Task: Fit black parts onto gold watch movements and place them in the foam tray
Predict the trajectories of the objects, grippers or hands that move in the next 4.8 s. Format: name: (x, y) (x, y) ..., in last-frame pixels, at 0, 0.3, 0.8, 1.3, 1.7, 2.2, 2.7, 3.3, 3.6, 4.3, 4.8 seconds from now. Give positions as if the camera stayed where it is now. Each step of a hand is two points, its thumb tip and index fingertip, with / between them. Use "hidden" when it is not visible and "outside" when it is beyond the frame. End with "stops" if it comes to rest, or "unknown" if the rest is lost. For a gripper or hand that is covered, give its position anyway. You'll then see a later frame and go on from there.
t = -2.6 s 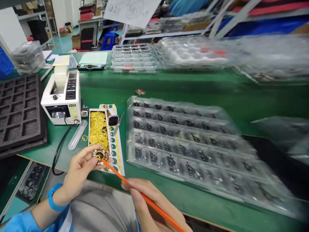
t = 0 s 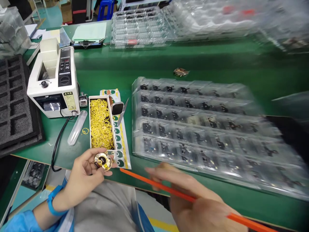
gold watch movement: (103, 161) (98, 169) (100, 169) (100, 170) (100, 169) (100, 170) (103, 159) (110, 168) (99, 154) (77, 147) (90, 147)
orange plastic stick: (193, 200) (156, 200) (154, 193) (147, 188) (153, 189) (151, 168) (169, 189) (130, 191) (165, 202) (212, 96) (199, 84)
yellow adhesive backing ring: (102, 160) (97, 168) (100, 169) (100, 169) (100, 168) (100, 169) (103, 158) (110, 174) (115, 185) hidden hidden
left hand: (109, 169)/(106, 152) (106, 176)/(104, 161) (105, 173)/(108, 161) (103, 173)/(107, 161) (103, 172)/(107, 159) (101, 171)/(107, 158) (101, 166)/(109, 148) (107, 177)/(116, 154) (95, 160)/(100, 142) (75, 142)/(77, 136) (85, 148)/(87, 134)
right hand: (200, 200)/(144, 180) (125, 178)/(120, 181) (114, 173)/(108, 173) (114, 174)/(108, 175) (113, 171)/(104, 172) (112, 167)/(108, 170) (143, 170)/(125, 175) (121, 161)/(115, 164) (119, 170)/(126, 184) (209, 102)/(186, 100) (193, 80)/(184, 90)

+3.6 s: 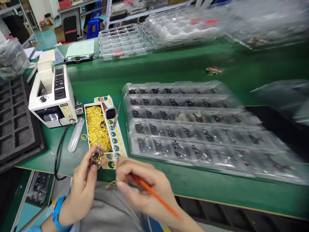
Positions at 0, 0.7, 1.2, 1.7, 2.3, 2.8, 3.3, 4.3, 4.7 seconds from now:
gold watch movement: (97, 157) (78, 153) (89, 152) (109, 161) (107, 166) (105, 167) (100, 166) (101, 173) (101, 175)
orange plastic stick: (154, 194) (188, 98) (177, 89) (141, 158) (126, 164) (118, 161) (143, 215) (122, 188) (149, 192)
small black watch part: hidden hidden (171, 87) (110, 161) (107, 166) (106, 167) (100, 165) (101, 172) (101, 173)
left hand: (94, 164)/(97, 146) (75, 149)/(76, 143) (84, 153)/(86, 141) (107, 168)/(107, 146) (107, 174)/(108, 152) (109, 164)/(106, 158) (104, 163)/(96, 166) (104, 176)/(107, 168) (107, 169)/(99, 170)
right hand: (114, 170)/(121, 182) (187, 103)/(169, 103) (171, 86)/(167, 94) (115, 159)/(117, 168) (112, 161)/(112, 170) (109, 161)/(110, 162) (116, 182)/(110, 182) (109, 173)/(106, 171) (116, 172)/(112, 171)

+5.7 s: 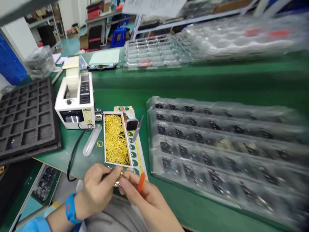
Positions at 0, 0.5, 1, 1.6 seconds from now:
gold watch movement: (116, 178) hidden hidden (149, 205)
orange plastic stick: (141, 183) hidden hidden (174, 207)
piece of clear tape: hidden (72, 119) (133, 175) (151, 211)
left hand: (111, 175)/(124, 169) (70, 115)/(72, 126) (129, 160)/(122, 174) (142, 199)/(134, 210)

